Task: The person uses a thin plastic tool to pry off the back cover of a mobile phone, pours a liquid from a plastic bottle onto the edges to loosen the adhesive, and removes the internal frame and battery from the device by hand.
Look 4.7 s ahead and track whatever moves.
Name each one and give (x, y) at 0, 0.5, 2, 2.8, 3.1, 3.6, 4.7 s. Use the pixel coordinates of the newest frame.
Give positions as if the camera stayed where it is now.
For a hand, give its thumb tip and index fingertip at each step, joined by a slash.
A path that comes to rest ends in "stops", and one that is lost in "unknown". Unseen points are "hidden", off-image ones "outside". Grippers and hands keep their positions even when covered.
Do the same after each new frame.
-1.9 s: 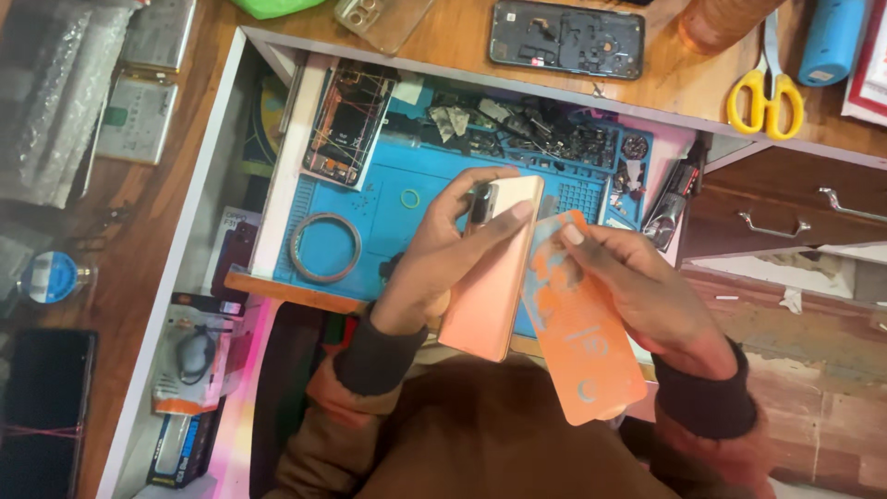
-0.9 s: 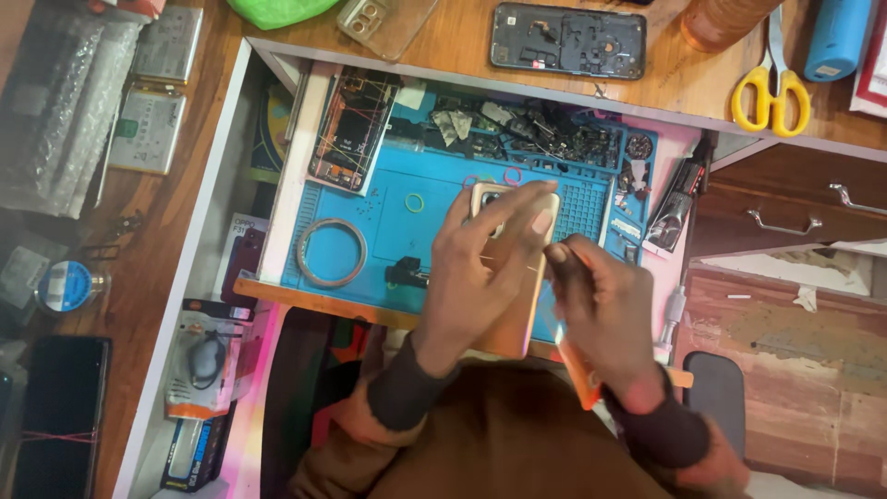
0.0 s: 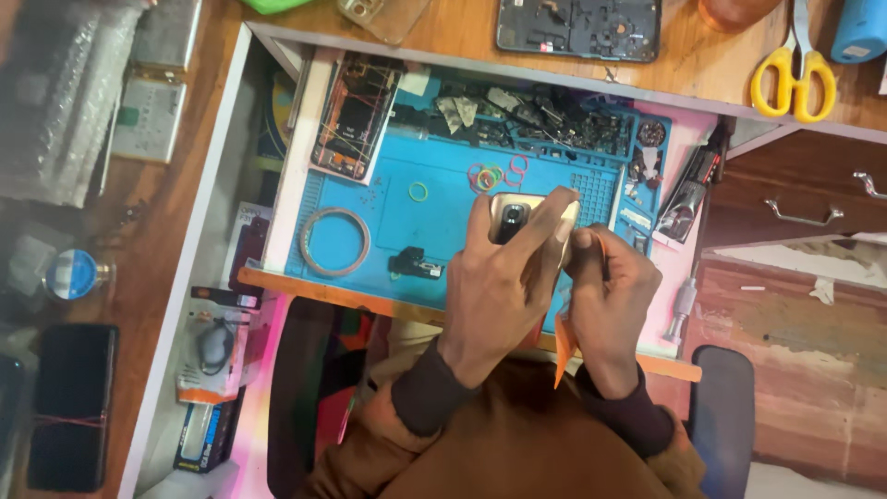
peach-gold Redmi phone: (524, 266) (508, 280) (428, 266) (455, 252) (460, 238) (460, 231) (452, 227)
thin orange plastic sheet: (564, 333) (600, 323) (736, 347) (572, 343) (580, 352) (584, 345) (572, 365)
left hand: (562, 240)/(572, 193) (550, 231)/(536, 188) (440, 216)/(423, 167) (455, 198)/(438, 171) (467, 198)/(431, 159) (467, 187)/(417, 148) (449, 182)/(380, 155)
right hand: (585, 230)/(577, 264) (576, 247)/(564, 277) (730, 292)/(655, 265) (585, 289)/(555, 276) (583, 291)/(565, 280) (593, 298)/(586, 275) (576, 320)/(577, 294)

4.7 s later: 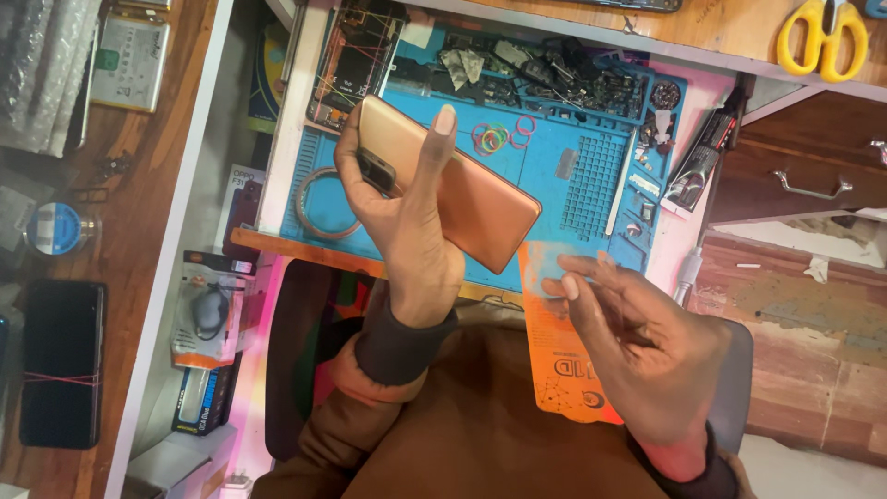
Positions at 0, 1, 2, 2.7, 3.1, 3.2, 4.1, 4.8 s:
peach-gold Redmi phone: (448, 186) (445, 189) (539, 243) (489, 297) (485, 265) (490, 269) (522, 286) (526, 289)
thin orange plastic sheet: (571, 334) (614, 336) (611, 303) (569, 305) (612, 265) (605, 263) (670, 320) (678, 327)
left hand: (445, 134)/(369, 105) (475, 149)/(375, 108) (554, 187)/(529, 153) (455, 222)/(510, 214) (467, 184)/(534, 167) (475, 185)/(545, 174) (522, 194)/(598, 196) (524, 194)/(602, 196)
right hand: (577, 287)/(579, 260) (624, 281)/(626, 256) (597, 240)/(588, 225) outside outside outside (735, 130)/(754, 128) (726, 128)/(754, 130)

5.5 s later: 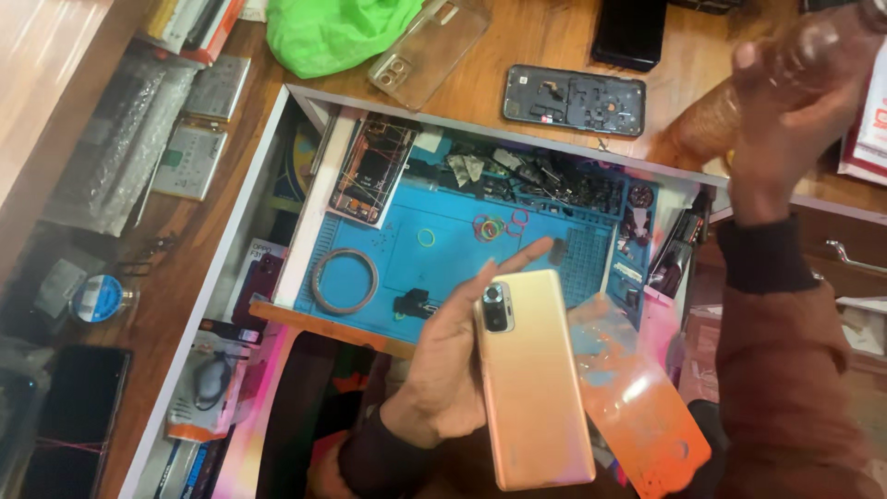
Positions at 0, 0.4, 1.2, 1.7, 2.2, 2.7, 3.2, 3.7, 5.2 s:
peach-gold Redmi phone: (534, 380) (521, 383) (513, 417) (521, 423) (523, 417) (525, 421) (543, 427) (545, 436) (509, 385)
thin orange plastic sheet: (636, 395) (616, 399) (580, 458) (590, 451) (607, 449) (601, 436) (603, 407) (625, 389) (599, 468)
clear plastic bottle with amber liquid: (769, 86) (707, 134) stops
left hand: (485, 259)/(556, 238) (454, 264)/(552, 275) (477, 303)/(548, 330) (495, 315)/(560, 340) (504, 318)/(558, 334) (507, 323)/(567, 345) (526, 333)/(573, 344) (526, 327)/(578, 345) (455, 296)/(522, 294)
right hand: (746, 63)/(805, 32) (732, 198)/(723, 187) (565, 377)/(548, 377) (567, 368)/(554, 384) (581, 363)/(574, 388) (577, 362)/(566, 370) (590, 338)/(584, 344) (583, 341)/(572, 334) (568, 413)/(568, 419)

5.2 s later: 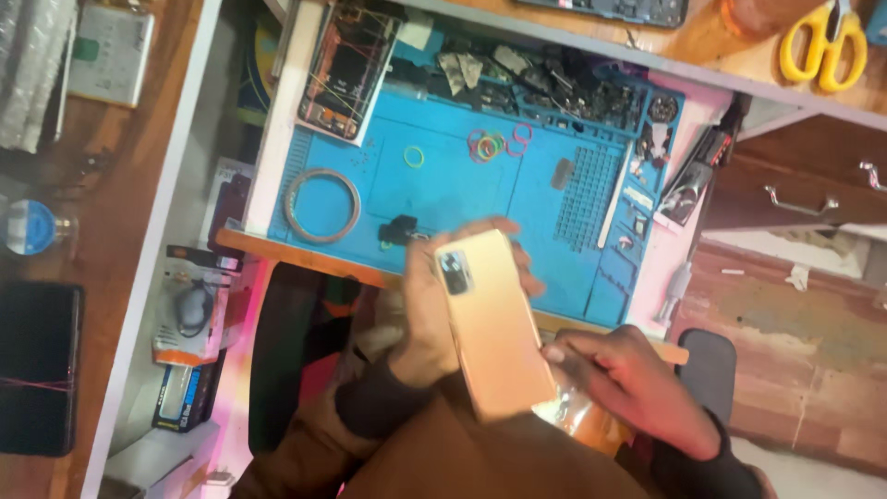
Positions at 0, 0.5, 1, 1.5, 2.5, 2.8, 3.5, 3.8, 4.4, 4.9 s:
peach-gold Redmi phone: (495, 326) (507, 259) (558, 369) (546, 375) (523, 365) (521, 366) (527, 377) (521, 374) (514, 363) (494, 354)
thin orange plastic sheet: (585, 409) (584, 371) (691, 348) (689, 374) (653, 379) (639, 358) (645, 374) (647, 398) (620, 420) (606, 430)
left hand: (437, 227)/(514, 226) (397, 219)/(441, 152) (561, 275)/(636, 288) (535, 301)/(597, 291) (508, 276)/(563, 287) (513, 292)/(560, 287) (514, 297)/(570, 300) (511, 291)/(562, 294) (489, 279)/(536, 279) (460, 261)/(501, 266)
right hand: (556, 354)/(555, 359) (610, 284)/(575, 311) (640, 299)/(624, 302) (654, 315)/(646, 303) (627, 304)/(621, 295) (608, 291)/(609, 282) (621, 319)/(617, 303) (625, 327)/(611, 314) (589, 344)/(578, 344) (554, 364)/(542, 358)

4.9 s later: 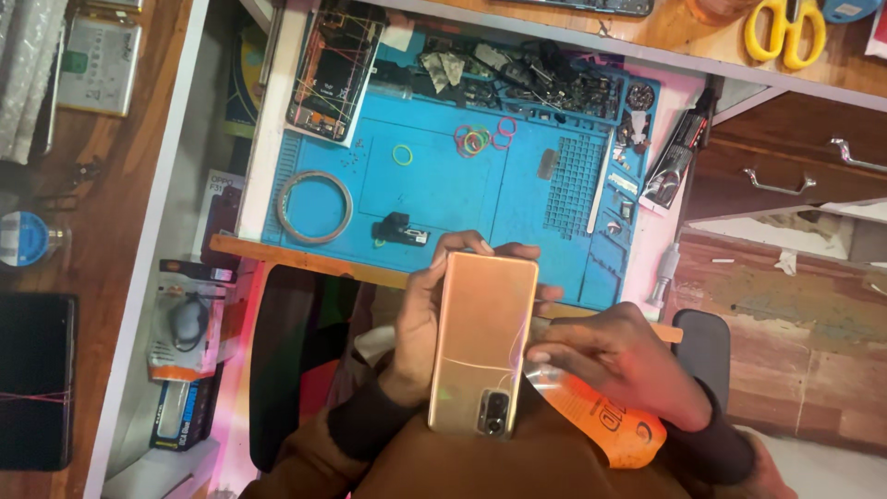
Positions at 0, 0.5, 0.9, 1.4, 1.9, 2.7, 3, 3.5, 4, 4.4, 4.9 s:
peach-gold Redmi phone: (482, 344) (475, 344) (481, 339) (474, 335) (482, 284) (505, 264) (501, 259) (500, 256) (450, 207) (444, 203) (441, 208)
thin orange plastic sheet: (599, 413) (598, 417) (594, 407) (610, 423) (599, 404) (599, 381) (616, 404) (617, 409) (596, 401) (565, 401) (551, 403)
left hand: (443, 253)/(484, 256) (430, 260)/(476, 262) (436, 291)/(473, 232) (435, 316)/(478, 245) (447, 247)/(526, 242) (459, 225)/(546, 214) (457, 226)/(535, 208) (455, 226)/(531, 211) (394, 189)/(458, 136) (388, 197)/(438, 136) (356, 201)/(435, 140)
right hand: (544, 351)/(533, 347) (533, 370)/(524, 363) (533, 340)/(528, 345) (532, 364)/(537, 373) (546, 318)/(548, 339) (565, 290)/(583, 325) (570, 305)/(585, 339) (568, 328)/(560, 327) (574, 316)/(551, 349) (549, 291)/(528, 339) (556, 284)/(535, 335)

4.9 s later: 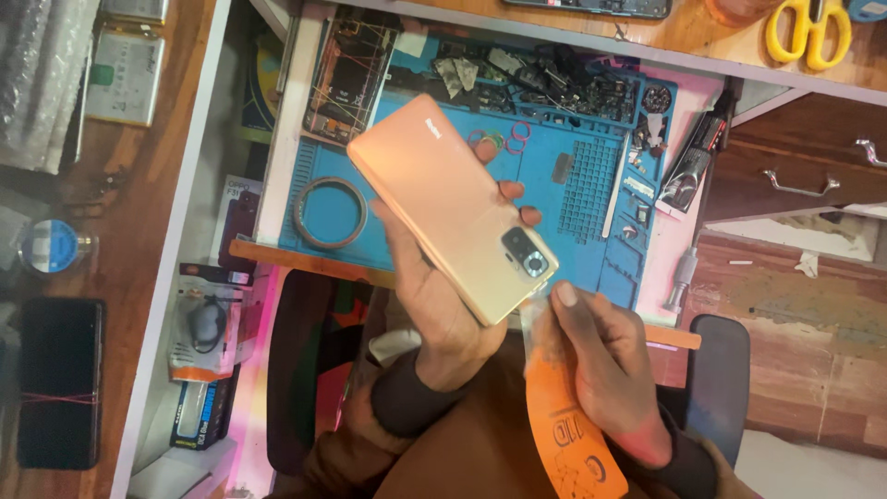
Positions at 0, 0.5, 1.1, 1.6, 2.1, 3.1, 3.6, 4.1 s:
peach-gold Redmi phone: (453, 209) (443, 209) (434, 212) (435, 216) (441, 219) (442, 220) (444, 223) (439, 228)
thin orange plastic sheet: (564, 405) (566, 405) (565, 408) (559, 404) (579, 395) (581, 390) (589, 406) (586, 409)
left hand: (369, 203)/(447, 142) (360, 205)/(438, 134) (350, 212)/(435, 139) (352, 225)/(426, 144) (359, 225)/(427, 142) (360, 221)/(445, 154) (361, 209)/(456, 155) (357, 221)/(438, 152)
right hand: (569, 285)/(548, 336) (563, 307)/(541, 342) (556, 305)/(537, 348) (568, 292)/(542, 332) (552, 291)/(539, 328) (570, 283)/(548, 311) (572, 310)/(557, 352) (560, 306)/(550, 352)

